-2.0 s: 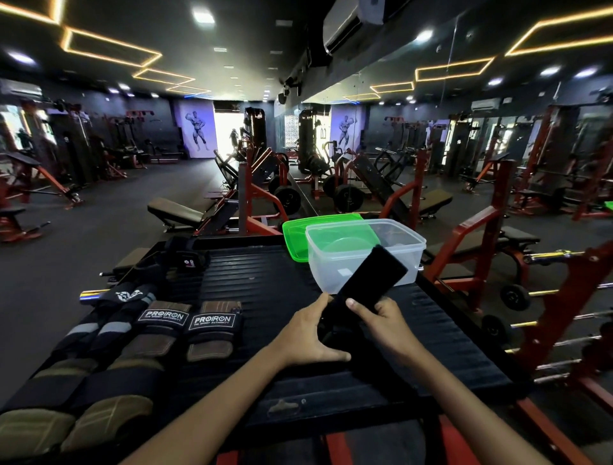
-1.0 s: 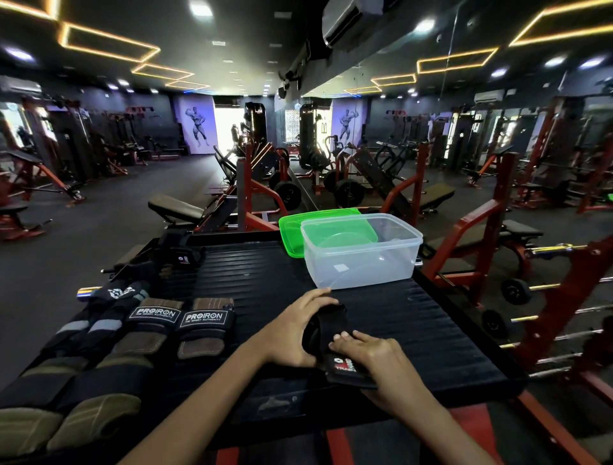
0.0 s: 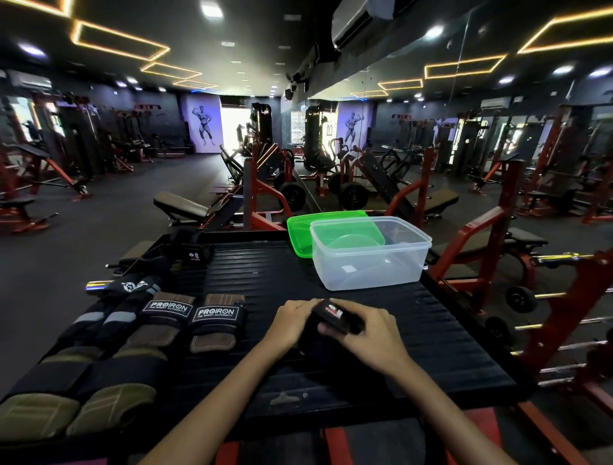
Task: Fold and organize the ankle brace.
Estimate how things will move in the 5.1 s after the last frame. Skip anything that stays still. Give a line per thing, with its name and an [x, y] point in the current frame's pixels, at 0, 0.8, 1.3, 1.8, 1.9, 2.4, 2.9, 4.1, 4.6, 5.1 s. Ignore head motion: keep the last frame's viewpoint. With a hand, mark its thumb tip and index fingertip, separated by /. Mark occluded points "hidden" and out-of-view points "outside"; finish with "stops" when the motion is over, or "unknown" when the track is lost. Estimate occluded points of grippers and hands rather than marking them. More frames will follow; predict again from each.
black ankle brace with red and white logo: [329, 326] [349, 323] [332, 321] [321, 315] [323, 313] [319, 316] [324, 318] [242, 344] [175, 377] [174, 389]
left hand: [320, 300]/[329, 312] [345, 340]/[342, 301] [344, 346]/[333, 308] [328, 341]/[314, 273] [328, 338]/[321, 273] [332, 320]/[306, 308] [314, 334]/[307, 294] [184, 360]/[212, 321] [165, 335]/[189, 333] [157, 334]/[190, 345]
right hand: [318, 333]/[325, 304] [335, 325]/[367, 292] [331, 319]/[330, 284] [313, 317]/[324, 275] [310, 323]/[329, 274] [320, 348]/[326, 299] [307, 348]/[323, 293] [239, 378]/[245, 327] [155, 422]/[173, 340] [161, 441]/[165, 346]

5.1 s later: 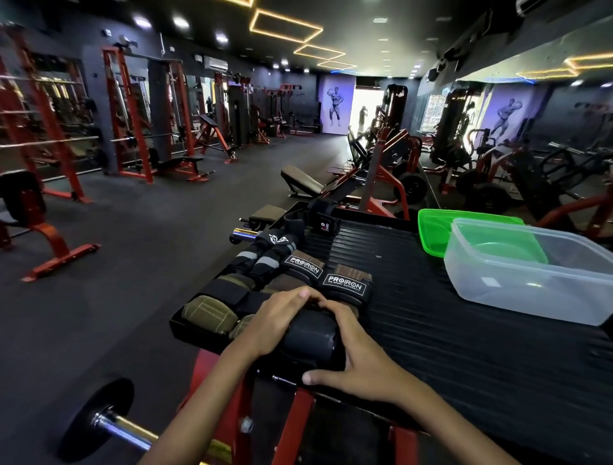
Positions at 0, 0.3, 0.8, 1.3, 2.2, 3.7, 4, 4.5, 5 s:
black ankle brace with red and white logo: [321, 221] [321, 221] [321, 221] [315, 216] [389, 215] [494, 377] [505, 376] [488, 378] [482, 378]
left hand: [310, 286]/[328, 305] [310, 275]/[325, 292] [327, 238]/[324, 229] [297, 229]/[293, 215] [355, 211]/[368, 201] [494, 317]/[495, 309] [491, 386]/[495, 379] [507, 347]/[493, 342] [485, 314]/[476, 337]
right hand: [299, 376]/[311, 298] [319, 335]/[319, 294] [346, 248]/[352, 242] [316, 230]/[327, 221] [405, 218]/[411, 210] [576, 380]/[593, 365] [521, 410]/[554, 387] [542, 416]/[530, 371] [528, 409]/[521, 386]

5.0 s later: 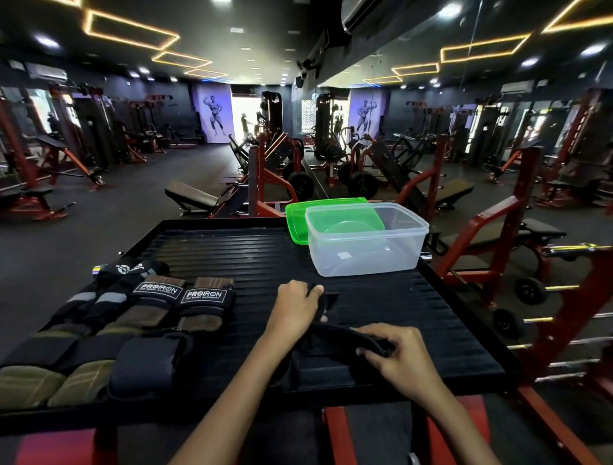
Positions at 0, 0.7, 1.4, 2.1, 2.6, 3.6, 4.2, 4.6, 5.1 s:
black ankle brace with red and white logo: [330, 340] [332, 353] [343, 331] [338, 323] [352, 318] [345, 315] [327, 305] [324, 310] [349, 325]
left hand: [322, 286]/[316, 308] [251, 266]/[252, 282] [329, 321]/[311, 323] [315, 299]/[295, 298] [357, 336]/[340, 284] [356, 327]/[346, 288] [313, 285]/[298, 300] [311, 260]/[301, 263] [325, 298]/[361, 289]
right hand: [360, 353]/[347, 337] [407, 355]/[377, 336] [383, 314]/[385, 317] [366, 309]/[376, 316] [369, 298]/[374, 305] [349, 346]/[336, 290] [329, 329]/[347, 293] [322, 337]/[343, 298] [361, 348]/[378, 325]

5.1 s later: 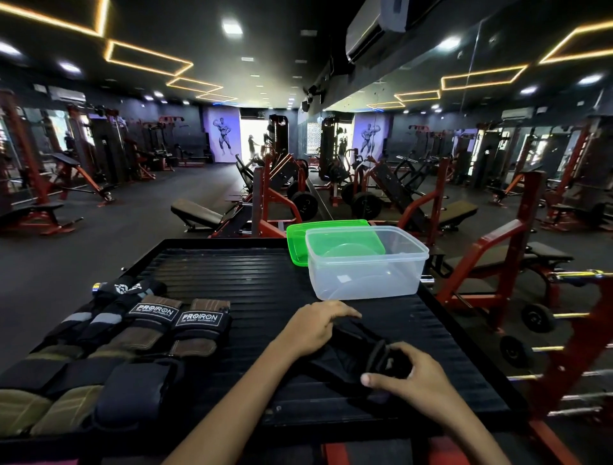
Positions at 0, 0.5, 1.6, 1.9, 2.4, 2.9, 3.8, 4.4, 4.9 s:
black ankle brace with red and white logo: [347, 353] [349, 358] [349, 349] [349, 350] [353, 355] [353, 353] [360, 353] [340, 340] [346, 331]
left hand: [322, 324]/[359, 314] [358, 327]/[349, 329] [384, 320]/[389, 313] [372, 313]/[378, 309] [387, 321]/[385, 314] [386, 335]/[390, 330] [389, 355]/[392, 331] [376, 324]/[377, 311] [335, 293]/[342, 310]
right hand: [357, 378]/[376, 353] [373, 352]/[385, 340] [401, 359]/[389, 339] [397, 359]/[386, 344] [391, 348]/[393, 344] [396, 368]/[392, 339] [401, 354]/[398, 347] [385, 331]/[396, 291] [384, 322]/[368, 306]

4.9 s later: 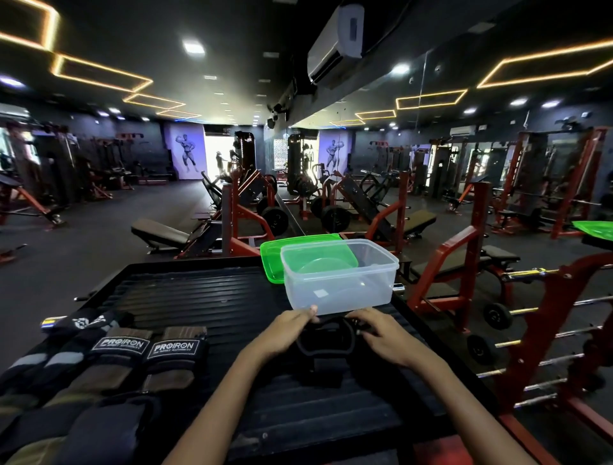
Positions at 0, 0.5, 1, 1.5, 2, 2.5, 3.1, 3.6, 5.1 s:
black ankle brace with red and white logo: [327, 347] [328, 350] [334, 350] [339, 356] [320, 357] [343, 344] [364, 351] [360, 356] [362, 355]
left hand: [314, 309]/[322, 326] [324, 314]/[311, 321] [343, 333]/[334, 322] [324, 355]/[313, 348] [337, 376]/[292, 312] [355, 373]/[320, 309] [382, 371]/[344, 304] [378, 382]/[348, 305] [365, 354]/[357, 335]
right hand: [363, 334]/[346, 319] [356, 334]/[357, 335] [353, 342]/[358, 343] [347, 323]/[348, 340] [322, 344]/[337, 351] [360, 327]/[373, 340] [370, 323]/[357, 334] [365, 340]/[374, 348] [381, 397]/[395, 406]

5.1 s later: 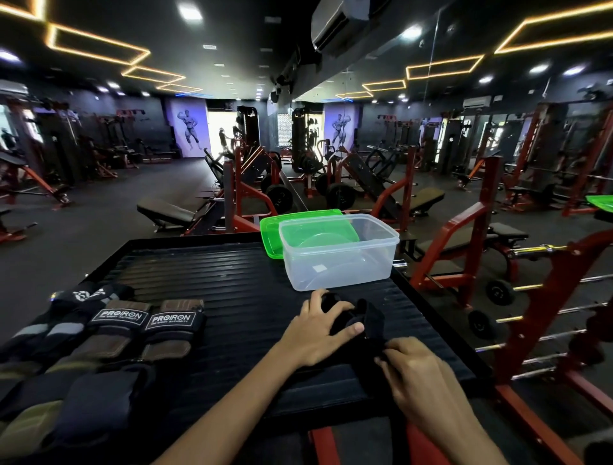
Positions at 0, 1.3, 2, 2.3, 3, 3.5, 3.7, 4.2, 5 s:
black ankle brace with red and white logo: [356, 328] [356, 339] [376, 322] [367, 328] [367, 305] [362, 325] [357, 327] [356, 314] [362, 312]
left hand: [360, 326]/[353, 309] [340, 308]/[354, 297] [364, 341]/[354, 296] [358, 333]/[356, 301] [346, 334]/[355, 297] [357, 349]/[348, 291] [351, 343]/[342, 283] stops
right hand: [373, 368]/[387, 377] [357, 369]/[362, 359] [366, 319]/[365, 316] [362, 329]/[375, 349] [391, 283]/[396, 271] [354, 324]/[353, 294] [369, 325]/[360, 293] [359, 309]/[373, 281] [432, 274]/[422, 281]

